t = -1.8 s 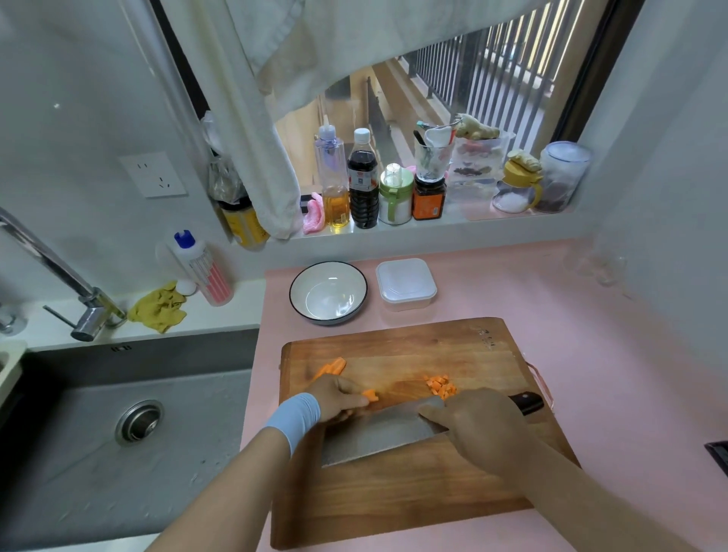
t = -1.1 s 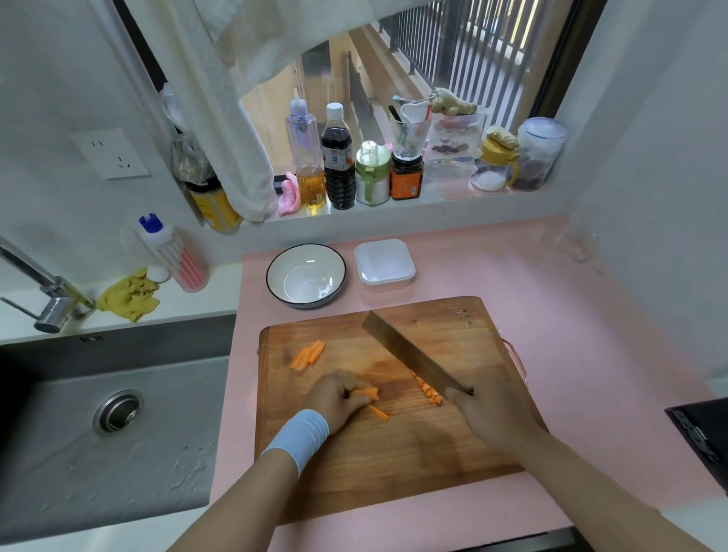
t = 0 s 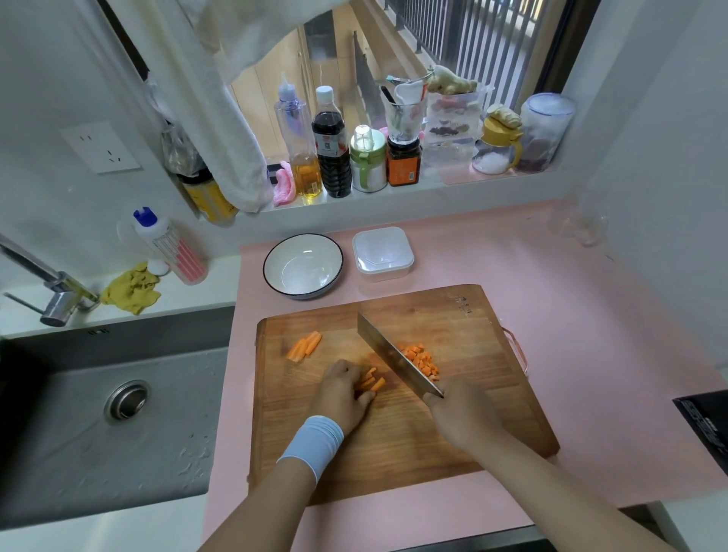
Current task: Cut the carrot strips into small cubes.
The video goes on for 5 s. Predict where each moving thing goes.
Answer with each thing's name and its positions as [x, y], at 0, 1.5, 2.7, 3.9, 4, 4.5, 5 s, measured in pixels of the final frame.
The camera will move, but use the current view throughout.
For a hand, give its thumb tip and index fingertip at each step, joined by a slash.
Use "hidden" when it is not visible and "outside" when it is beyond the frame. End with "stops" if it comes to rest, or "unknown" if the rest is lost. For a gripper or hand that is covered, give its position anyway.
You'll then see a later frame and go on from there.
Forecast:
steel cleaver with black handle: [396, 356] [370, 384] [371, 373] [364, 375] [366, 378] [366, 373] [360, 377]
bunch of thin carrot strips: [371, 381] [368, 388] [368, 383] [365, 388] [366, 387] [359, 390] [365, 387]
left hand: [375, 388]/[369, 363] [366, 395]/[365, 401] [366, 396]/[368, 398] [366, 393]/[366, 398] [366, 394]/[366, 398] [363, 390]/[363, 384] [361, 402]/[364, 401]
right hand: [427, 394]/[434, 412] [415, 411]/[411, 419] [409, 408]/[407, 419] [398, 403]/[405, 421] [400, 405]/[409, 424] [398, 403]/[406, 418] [399, 408]/[404, 426]

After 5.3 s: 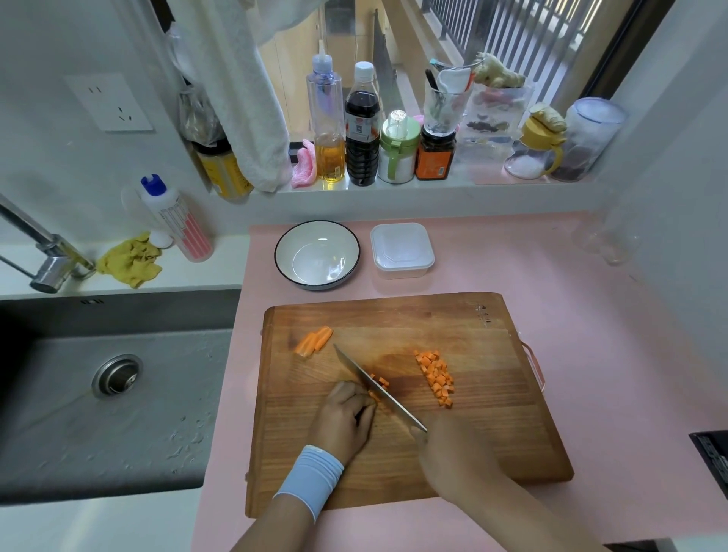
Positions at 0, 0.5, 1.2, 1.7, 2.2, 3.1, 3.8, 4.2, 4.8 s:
steel cleaver with black handle: [379, 389] [371, 379] [370, 391] [371, 384] [419, 370] [430, 395] [404, 373] [399, 352] [386, 349]
bunch of thin carrot strips: [377, 389] [375, 394] [376, 386] [373, 393] [391, 386] [419, 368] hidden hidden hidden
stack of carrot slices: [322, 339] [322, 339] [322, 339] [322, 339] [322, 339] [322, 339] [322, 336] [321, 337] [352, 341]
left hand: [371, 402]/[372, 406] [368, 407]/[368, 399] [367, 407]/[368, 405] [362, 409]/[363, 404] [390, 388]/[393, 389] [405, 365]/[434, 363] [309, 362]/[330, 355] [323, 344]/[316, 327] [348, 342]/[349, 342]
right hand: [417, 427]/[423, 446] [408, 420]/[411, 436] [408, 430]/[411, 445] [402, 418]/[407, 435] [448, 401]/[452, 425] [487, 403]/[470, 407] [431, 401]/[431, 423] [422, 382]/[419, 410] [408, 380]/[407, 407]

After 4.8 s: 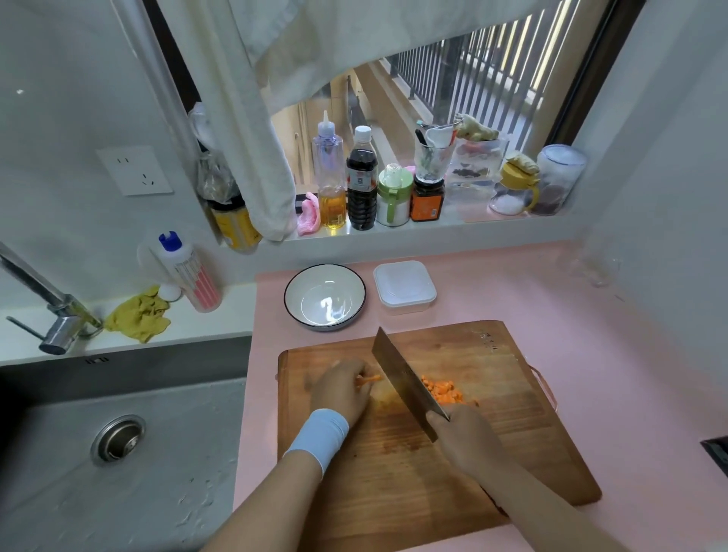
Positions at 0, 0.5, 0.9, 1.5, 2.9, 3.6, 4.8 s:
steel cleaver with black handle: [406, 381] [418, 404] [428, 413] [416, 420] [411, 398] [412, 405] [408, 405]
stack of carrot slices: [367, 378] [390, 408] [396, 416] [402, 413] [406, 415] stops
left hand: [365, 378]/[367, 379] [381, 429]/[390, 417] [386, 436]/[398, 429] [399, 426]/[412, 413] [401, 416]/[408, 417] stops
right hand: [431, 410]/[434, 436] [446, 436]/[450, 464] [461, 442]/[470, 467] [460, 452]/[451, 455] [445, 433]/[445, 446] [448, 441]/[449, 455] [445, 445]/[445, 456]

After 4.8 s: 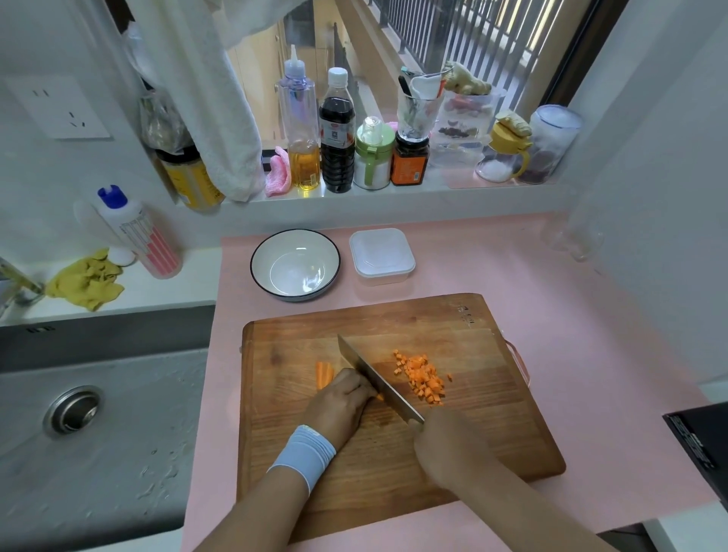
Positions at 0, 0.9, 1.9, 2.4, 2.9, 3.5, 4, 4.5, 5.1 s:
steel cleaver with black handle: [379, 381] [379, 385] [395, 376] [389, 399] [419, 399] [434, 349] [402, 369] [393, 386] [386, 388]
stack of carrot slices: [377, 395] [373, 394] [373, 388] [370, 373] [377, 378] [375, 389] [370, 399] stops
left hand: [369, 394]/[375, 391] [369, 390]/[370, 392] [360, 390]/[376, 393] [369, 365]/[375, 361] [412, 351]/[407, 357] [383, 406]/[383, 379] [376, 410]/[372, 383] [375, 407]/[368, 394] [367, 415]/[370, 413]
right hand: [415, 422]/[415, 433] [412, 423]/[412, 438] [424, 403]/[431, 424] [481, 436]/[454, 413] [494, 416]/[478, 414] [467, 384]/[463, 400] [434, 403]/[440, 428] [425, 417]/[421, 436] [420, 424]/[419, 441]

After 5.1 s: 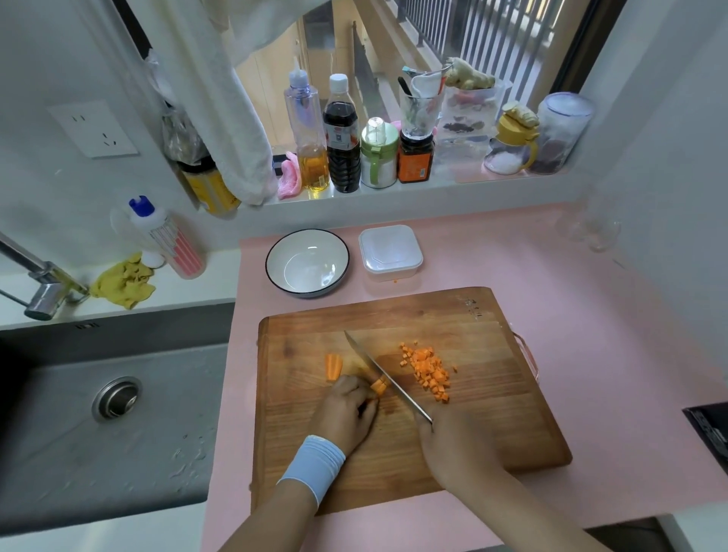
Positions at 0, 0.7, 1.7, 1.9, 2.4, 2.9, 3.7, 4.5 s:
steel cleaver with black handle: [388, 378] [386, 377] [388, 391] [387, 388] [385, 391] [384, 396] [383, 398] [383, 405]
right hand: [419, 412]/[419, 428] [413, 411]/[411, 428] [416, 427]/[420, 444] [413, 423]/[418, 436] [417, 428]/[419, 445] [413, 432]/[422, 446] [413, 434]/[422, 453] [416, 437]/[423, 453]

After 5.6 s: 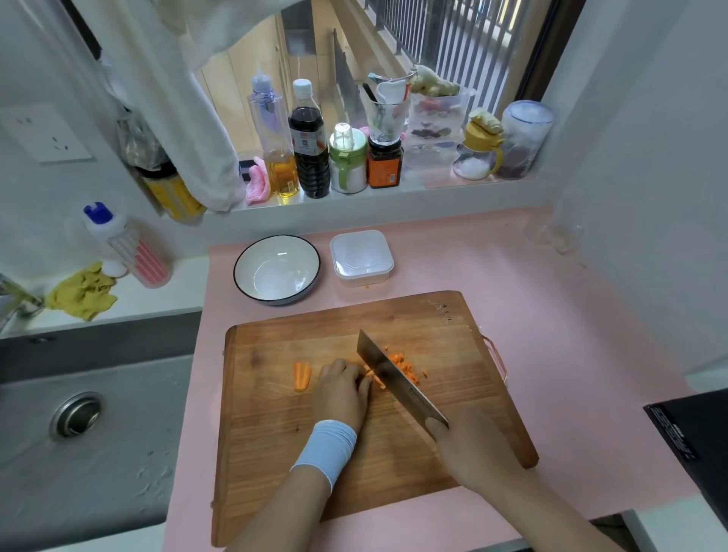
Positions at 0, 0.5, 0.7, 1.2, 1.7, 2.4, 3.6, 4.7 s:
steel cleaver with black handle: [399, 382] [383, 394] [378, 390] [389, 371] [396, 347] [387, 385] [317, 354] [323, 380]
stack of carrot slices: [374, 378] [356, 387] [355, 387] hidden hidden hidden hidden hidden
pair of short carrot slices: [301, 376] [301, 376] [301, 376] [301, 376] [301, 376] hidden [303, 381] [322, 388]
left hand: [369, 374]/[365, 375] [356, 393]/[353, 395] [357, 389]/[356, 390] [333, 396]/[331, 380] [376, 381]/[371, 374] [343, 362]/[367, 367] [295, 385]/[310, 361] [315, 398]/[322, 393]
right hand: [427, 415]/[435, 437] [413, 427]/[422, 445] [405, 424]/[414, 438] [419, 402]/[421, 423] [427, 375]/[427, 399] [457, 410]/[446, 404] [342, 384]/[328, 392] [346, 397]/[337, 385]

